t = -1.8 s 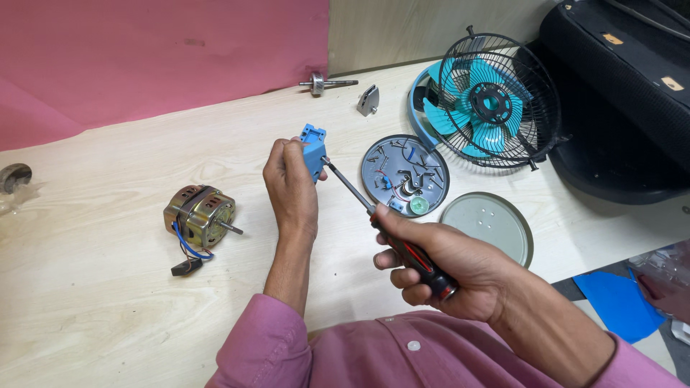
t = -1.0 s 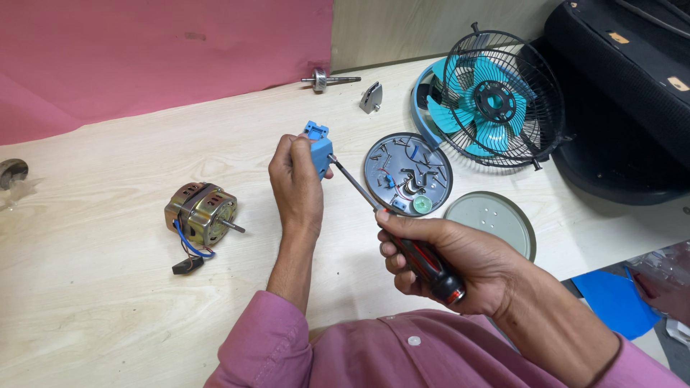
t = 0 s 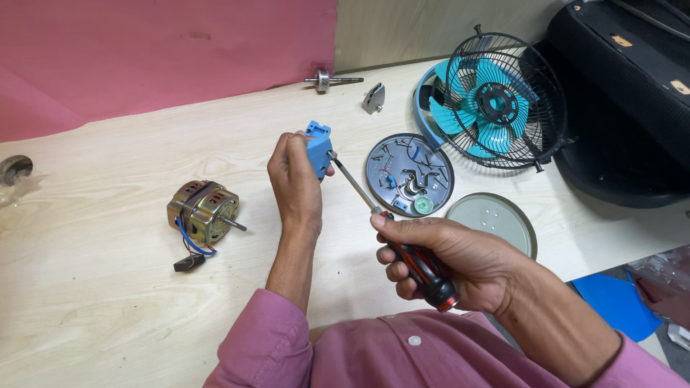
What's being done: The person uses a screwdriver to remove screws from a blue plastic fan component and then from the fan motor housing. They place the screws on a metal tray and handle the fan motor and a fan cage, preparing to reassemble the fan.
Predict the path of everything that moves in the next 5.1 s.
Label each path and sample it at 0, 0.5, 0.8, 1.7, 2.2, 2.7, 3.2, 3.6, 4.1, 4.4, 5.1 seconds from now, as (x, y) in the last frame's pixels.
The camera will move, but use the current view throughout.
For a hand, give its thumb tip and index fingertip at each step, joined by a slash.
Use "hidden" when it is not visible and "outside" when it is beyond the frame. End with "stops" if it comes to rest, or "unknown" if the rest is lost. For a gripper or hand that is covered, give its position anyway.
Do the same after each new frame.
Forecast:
screwdriver with black and red handle: (385, 219) (389, 167) (386, 169) (394, 158) (389, 167) (391, 167) (391, 173) (403, 160) (394, 164) (393, 140) (403, 142)
blue plastic bracket: (319, 154) (339, 156) (342, 155) (344, 157) (346, 157) (348, 156) (348, 155) (353, 155) (351, 154) (353, 153) (356, 151)
small metal screw: (332, 155) (350, 160) (353, 160) (355, 160) (357, 161) (359, 161) (359, 160) (363, 157) (361, 158) (346, 156) (315, 150)
left hand: (299, 135)/(320, 146) (319, 143)/(338, 153) (322, 142)/(340, 153) (324, 143)/(344, 152) (327, 144)/(346, 155) (329, 143)/(346, 152) (328, 142)/(346, 151) (334, 143)/(353, 151) (332, 146)/(351, 153) (334, 143)/(352, 148) (337, 140)/(355, 148)
right hand: (386, 221)/(391, 239) (369, 143)/(357, 171) (359, 156)/(354, 170) (362, 156)/(358, 166) (364, 156)/(362, 168) (367, 157)/(362, 167) (373, 155)/(362, 172) (370, 154)/(365, 163) (371, 154)/(367, 166) (366, 162)/(372, 174) (373, 158)/(374, 173)

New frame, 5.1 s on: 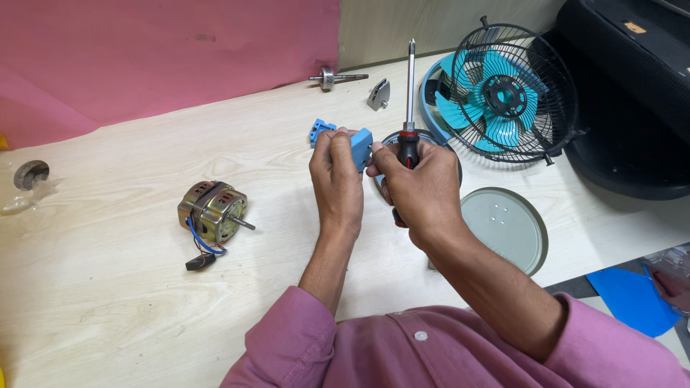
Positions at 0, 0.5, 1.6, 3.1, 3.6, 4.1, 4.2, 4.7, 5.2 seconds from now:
screwdriver with black and red handle: (409, 136) (370, 176) (349, 193) (384, 184) (382, 187) (407, 154) (406, 156) (392, 166) (387, 159)
blue plastic bracket: (361, 147) (297, 155) (288, 160) (330, 176) (351, 201) stops
small metal screw: (320, 146) (300, 143) (296, 152) (346, 148) (344, 153) (375, 174) (376, 175) (364, 182) (359, 163)
left hand: (341, 136)/(360, 143) (260, 142)/(296, 139) (255, 148)/(285, 151) (347, 170)/(334, 150) (340, 160)/(340, 153) (369, 174)/(368, 160) (371, 179)/(370, 162) (366, 193)/(361, 180) (352, 166)/(355, 157)
right hand: (378, 152)/(380, 168) (370, 193)/(364, 187) (359, 200)/(348, 202) (391, 189)/(381, 203) (391, 188)/(379, 205) (388, 152)/(379, 179) (383, 166)/(380, 179) (372, 177)/(373, 189) (367, 165)/(363, 167)

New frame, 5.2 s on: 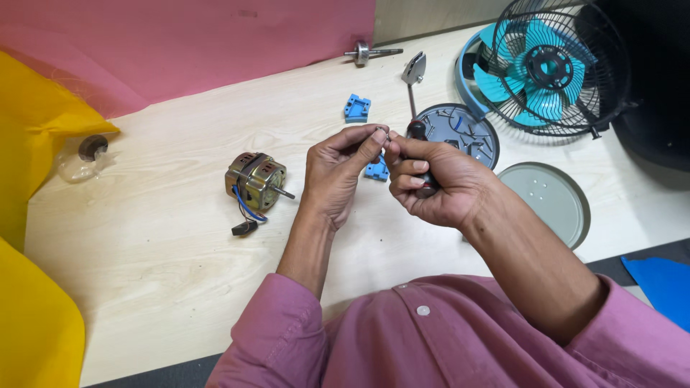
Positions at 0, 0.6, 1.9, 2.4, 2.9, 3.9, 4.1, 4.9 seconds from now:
screwdriver with black and red handle: (416, 130) (415, 112) (418, 121) (419, 124) (406, 133) (415, 103) (412, 122) (415, 131)
small metal screw: (388, 135) (383, 128) (388, 135) (390, 141) (377, 147) (375, 132) (381, 137) (385, 140)
left hand: (381, 137)/(384, 129) (373, 129)/(380, 122) (377, 133)/(385, 128) (377, 139)/(384, 133) (367, 145)/(374, 139) (368, 136)/(374, 131) (366, 136)/(375, 130) (377, 140)/(385, 135)
right hand: (396, 137)/(392, 139) (393, 123)/(390, 132) (397, 130)/(395, 138) (399, 127)/(396, 142) (386, 140)/(384, 149) (382, 136)/(381, 144) (393, 128)/(389, 143) (393, 137)/(390, 145)

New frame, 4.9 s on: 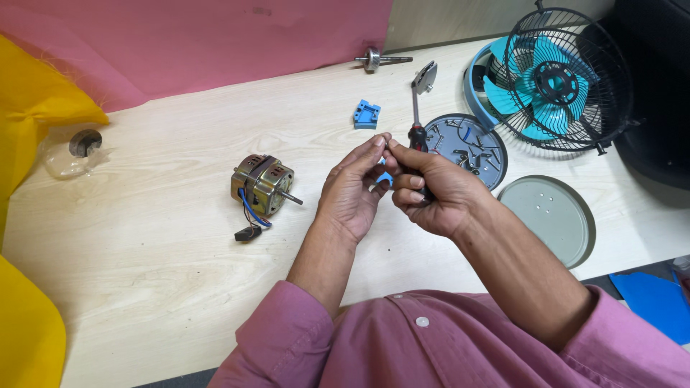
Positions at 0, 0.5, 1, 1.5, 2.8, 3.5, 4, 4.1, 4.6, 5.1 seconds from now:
screwdriver with black and red handle: (417, 135) (419, 139) (423, 124) (425, 114) (429, 107) (415, 110) (431, 111) (406, 111) (422, 128) (412, 119)
right hand: (395, 140)/(392, 148) (398, 141)/(397, 148) (405, 128)/(397, 143) (400, 132)/(394, 149) (398, 138)/(401, 147) (392, 144)/(398, 151) (396, 143)/(402, 152) (394, 149)/(404, 164) (405, 141)/(404, 151) (397, 136)/(398, 154)

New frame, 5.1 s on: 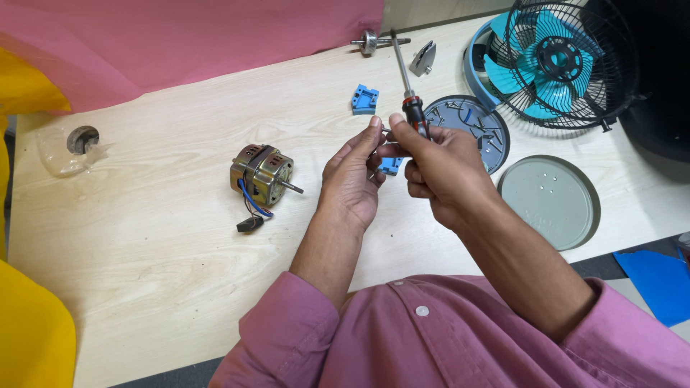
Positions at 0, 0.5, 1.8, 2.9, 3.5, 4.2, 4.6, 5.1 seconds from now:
screwdriver with black and red handle: (412, 105) (436, 82) (397, 120) (345, 151) (435, 149) (331, 137) (318, 142) (301, 131)
brass-coloured fan motor with wires: (262, 174) (262, 174) (267, 175) (275, 175) (272, 174) (278, 171) (279, 174) (267, 172)
small metal screw: (386, 130) (399, 118) (371, 148) (323, 174) (306, 172) (286, 170) (286, 169) (270, 169)
left hand: (376, 121)/(380, 130) (373, 123)/(378, 133) (198, 145)/(211, 143) (231, 169)/(234, 174) (220, 159)/(223, 160) (242, 168)/(246, 169) (252, 160)/(251, 162) (231, 165)/(226, 160)
right hand: (397, 123)/(398, 141) (402, 127)/(409, 127) (377, 150)/(381, 159) (332, 178)/(331, 182) (409, 163)/(417, 177) (306, 156)/(302, 168) (294, 160)/(292, 172) (280, 170)/(291, 166)

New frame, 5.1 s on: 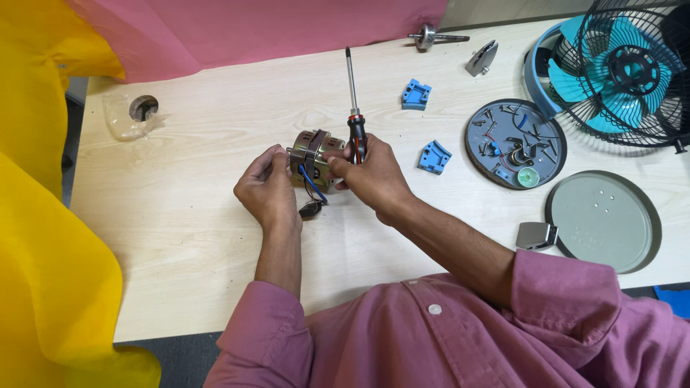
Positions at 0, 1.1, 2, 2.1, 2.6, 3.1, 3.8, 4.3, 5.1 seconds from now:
screwdriver with black and red handle: (356, 121) (316, 130) (326, 121) (327, 108) (347, 99) (358, 104) (374, 120) (366, 115) (361, 119)
brass-coloured fan motor with wires: (317, 160) (316, 162) (316, 162) (318, 168) (320, 171) (323, 171) (329, 169) (328, 159) (325, 159)
small metal screw: (322, 157) hidden (303, 150) (299, 149) hidden hidden hidden hidden (328, 154)
left hand: (283, 150)/(279, 145) (289, 151)/(293, 151) (281, 140)/(288, 142) (284, 138)/(290, 138) (305, 138)/(308, 140) (309, 139)/(311, 137) (326, 143)/(324, 138) (317, 153)/(311, 145) (311, 149)/(307, 145)
right hand: (332, 159)/(343, 155) (320, 168)/(322, 150) (315, 154)/(330, 150) (308, 147)/(323, 144) (314, 140)/(335, 134) (320, 138)/(344, 136) (336, 139)/(357, 140) (331, 150)/(355, 145) (334, 158)/(353, 153)

